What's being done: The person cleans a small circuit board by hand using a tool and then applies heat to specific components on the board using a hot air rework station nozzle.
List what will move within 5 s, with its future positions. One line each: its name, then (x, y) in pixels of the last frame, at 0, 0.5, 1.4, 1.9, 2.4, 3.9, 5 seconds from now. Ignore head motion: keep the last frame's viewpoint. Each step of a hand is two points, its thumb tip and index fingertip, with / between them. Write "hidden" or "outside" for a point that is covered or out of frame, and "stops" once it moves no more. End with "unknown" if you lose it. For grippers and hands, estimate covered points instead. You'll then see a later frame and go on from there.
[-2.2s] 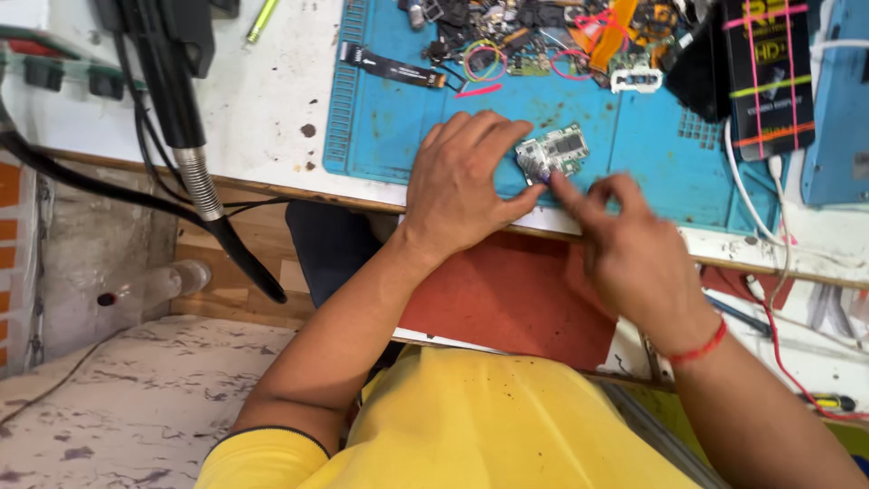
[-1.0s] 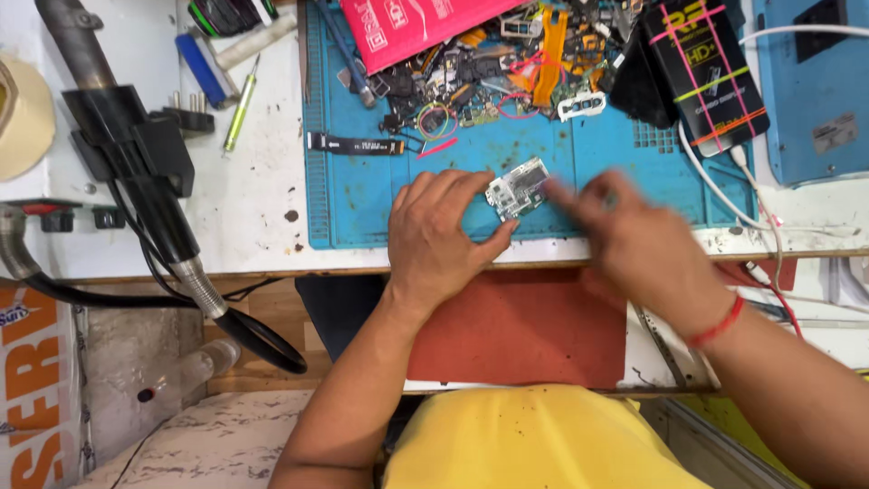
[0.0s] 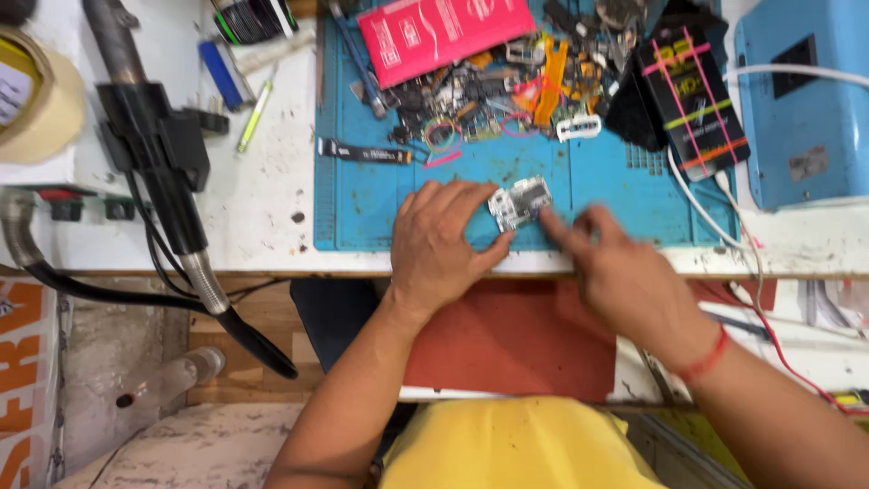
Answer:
small circuit board: (519, 204) (515, 203) (500, 207) (501, 208) (504, 195) (495, 186) (494, 185)
purple toothbrush: (542, 211) (525, 223) (527, 222) (517, 227) (511, 218) (526, 185) (498, 215)
left hand: (509, 236)/(494, 187) (505, 242)/(493, 186) (495, 237)/(482, 179) (498, 240)/(488, 185) (503, 229)/(485, 175) (492, 242)/(496, 222) (492, 228)/(471, 185)
right hand: (586, 261)/(543, 209) (579, 282)/(530, 225) (578, 270)/(532, 220) (561, 274)/(527, 231) (570, 268)/(520, 216) (555, 274)/(534, 184) (560, 264)/(508, 217)

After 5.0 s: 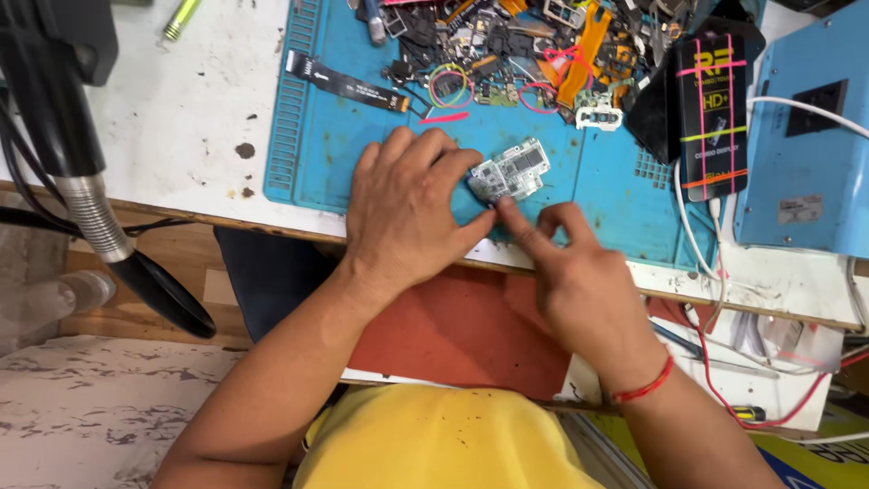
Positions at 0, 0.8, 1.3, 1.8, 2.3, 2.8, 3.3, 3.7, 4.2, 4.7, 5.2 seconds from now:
small circuit board: (509, 171) (500, 182) (495, 185) (503, 200) (511, 183) (511, 183) (536, 188) (531, 191) (535, 195) (527, 191) (526, 196)
purple toothbrush: (497, 201) (549, 163) (530, 185) (524, 187) (538, 164) (521, 173) (524, 207) (531, 203) (520, 220) (514, 214) (533, 207)
left hand: (490, 217)/(476, 162) (494, 221)/(473, 168) (488, 214)/(474, 168) (491, 227)/(475, 175) (575, 332)/(575, 258) (586, 475)/(592, 392) (514, 251)/(509, 219) (509, 253)/(507, 219) (511, 238)/(494, 170) (505, 234)/(486, 183) (511, 237)/(488, 177)
right hand: (552, 267)/(508, 206) (579, 210)/(554, 158) (564, 225)/(538, 183) (561, 242)/(523, 190) (567, 228)/(546, 171) (562, 237)/(530, 180) (575, 276)/(546, 191) (582, 262)/(548, 202) (565, 300)/(537, 218) (566, 277)/(533, 203) (583, 250)/(549, 185)

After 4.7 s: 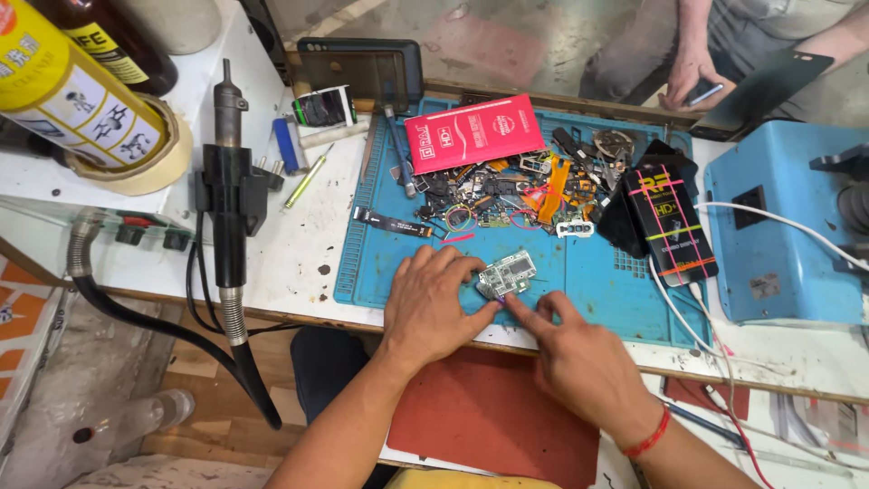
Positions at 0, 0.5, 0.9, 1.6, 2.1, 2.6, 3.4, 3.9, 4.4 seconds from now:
purple toothbrush: (502, 295) (517, 290) (504, 302) (509, 286) (509, 295) (523, 291) (536, 271) (525, 264) (519, 275)
right hand: (550, 343)/(515, 285) (560, 320)/(526, 273) (556, 343)/(520, 286) (556, 328)/(516, 278) (565, 320)/(519, 282) (575, 323)/(535, 286) (567, 343)/(535, 275) (550, 351)/(521, 277) (557, 317)/(523, 274)

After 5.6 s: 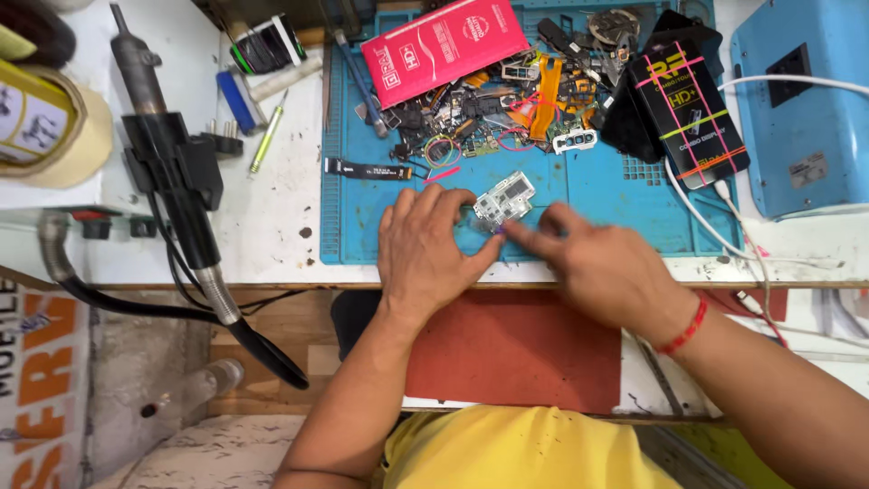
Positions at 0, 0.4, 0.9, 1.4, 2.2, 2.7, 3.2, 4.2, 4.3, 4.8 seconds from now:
small circuit board: (504, 201) (500, 209) (500, 207) (497, 204) (497, 200) (488, 210) (497, 220) (497, 218) (497, 220) (497, 211)
purple toothbrush: (498, 228) (531, 190) (528, 188) (515, 194) (515, 209) (537, 205) (518, 199) (517, 197) (510, 219) (513, 232)
left hand: (497, 240)/(473, 207) (497, 243)/(470, 213) (493, 240)/(472, 206) (494, 238)/(464, 190) (499, 237)/(473, 194) (489, 239)/(466, 207) (480, 244)/(466, 194) (483, 243)/(478, 183) stops
right hand: (561, 244)/(512, 211) (574, 253)/(531, 200) (570, 259)/(526, 202) (558, 251)/(513, 201) (559, 241)/(523, 188) (587, 249)/(549, 201) (569, 229)/(513, 209) (563, 227)/(515, 201) (566, 241)/(515, 211) (564, 280)/(524, 230)

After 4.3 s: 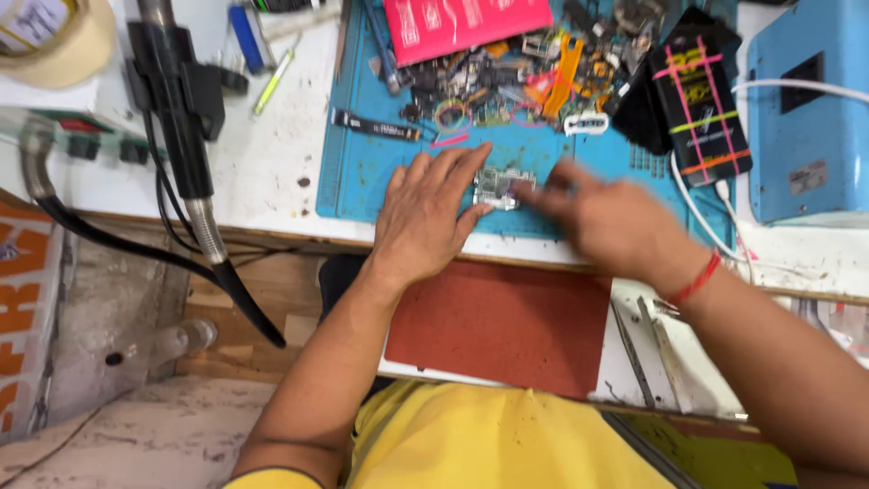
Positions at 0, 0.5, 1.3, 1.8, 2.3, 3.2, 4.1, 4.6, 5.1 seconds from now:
small circuit board: (504, 189) (505, 179) (493, 177) (491, 171) (487, 173) (492, 166) stops
purple toothbrush: (516, 192) (518, 204) (514, 187) (516, 174) (522, 162) (501, 190) (493, 202) (494, 191) (493, 193)
left hand: (487, 211)/(485, 141) (494, 205)/(489, 142) (483, 209)/(470, 149) (480, 204)/(467, 144) stops
right hand: (570, 220)/(522, 184) (564, 257)/(530, 202) (558, 237)/(524, 181) (552, 228)/(523, 180) (554, 223)/(521, 171) (560, 229)/(521, 174) (549, 251)/(511, 185) (544, 241)/(514, 175) (538, 250)/(507, 176)

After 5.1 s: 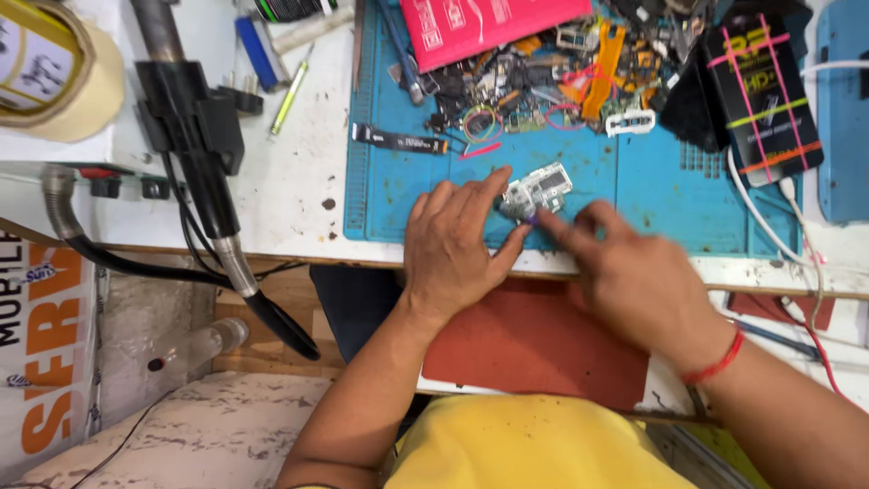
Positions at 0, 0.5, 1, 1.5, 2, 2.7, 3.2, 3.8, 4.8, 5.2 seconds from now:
purple toothbrush: (534, 216) (544, 215) (541, 224) (558, 202) (529, 211) (549, 202) (552, 189) (546, 188) (564, 164) (543, 184)
left hand: (523, 231)/(505, 167) (525, 231)/(507, 167) (524, 234)/(515, 181) (524, 255)/(521, 222) (524, 255)/(520, 221) (531, 238)/(504, 181) (526, 229)/(492, 196) (525, 219)/(494, 188) (525, 224)/(496, 191) (525, 222)/(491, 176)
right hand: (584, 275)/(550, 199) (591, 266)/(557, 200) (593, 263)/(557, 208) (608, 244)/(566, 196) (594, 231)/(545, 193) (593, 239)/(551, 200) (584, 235)/(551, 190) (600, 215)/(556, 174) (612, 223)/(561, 177) (595, 205)/(549, 170)

